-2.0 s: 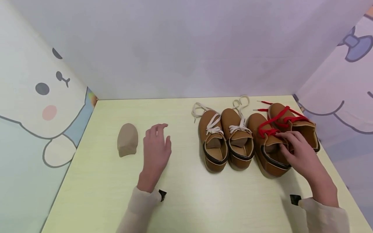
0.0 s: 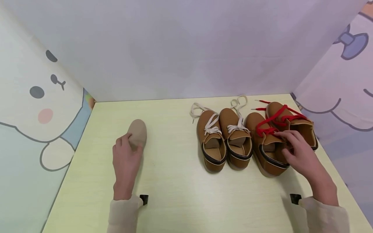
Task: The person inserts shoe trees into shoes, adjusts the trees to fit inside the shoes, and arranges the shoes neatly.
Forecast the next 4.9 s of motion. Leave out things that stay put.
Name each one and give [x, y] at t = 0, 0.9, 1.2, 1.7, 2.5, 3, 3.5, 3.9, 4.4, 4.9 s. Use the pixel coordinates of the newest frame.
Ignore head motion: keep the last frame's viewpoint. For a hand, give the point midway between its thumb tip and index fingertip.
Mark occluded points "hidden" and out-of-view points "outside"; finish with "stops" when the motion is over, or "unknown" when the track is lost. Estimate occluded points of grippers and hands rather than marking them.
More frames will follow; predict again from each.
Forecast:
beige shoe tree: [137, 134] [187, 122] [200, 123] [227, 128] [295, 136] [314, 137] [319, 138] [316, 136] [311, 135] [305, 132]
brown shoe with red laces: [291, 124] [291, 124] [291, 124] [291, 124] [288, 119] [286, 117] [286, 117] [285, 117] [286, 118] [287, 119]
left hand: [133, 141] [185, 131] [203, 131] [235, 136] [307, 147] [326, 143] [325, 136] [318, 131] [308, 130] [301, 133]
right hand: [283, 143] [294, 138] [301, 136] [314, 125] [309, 122] [311, 121] [311, 123] [320, 125] [321, 131] [316, 129]

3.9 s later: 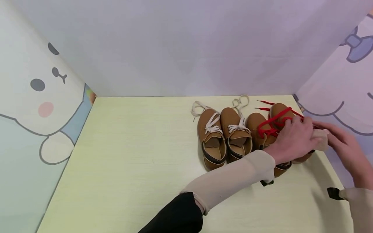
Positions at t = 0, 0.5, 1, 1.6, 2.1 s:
beige shoe tree: [318, 139] [313, 138] [307, 135] [302, 133] hidden
left hand: [320, 134] [310, 132] [302, 135] stops
right hand: [322, 128] [323, 134] [318, 132] [308, 131] [307, 129]

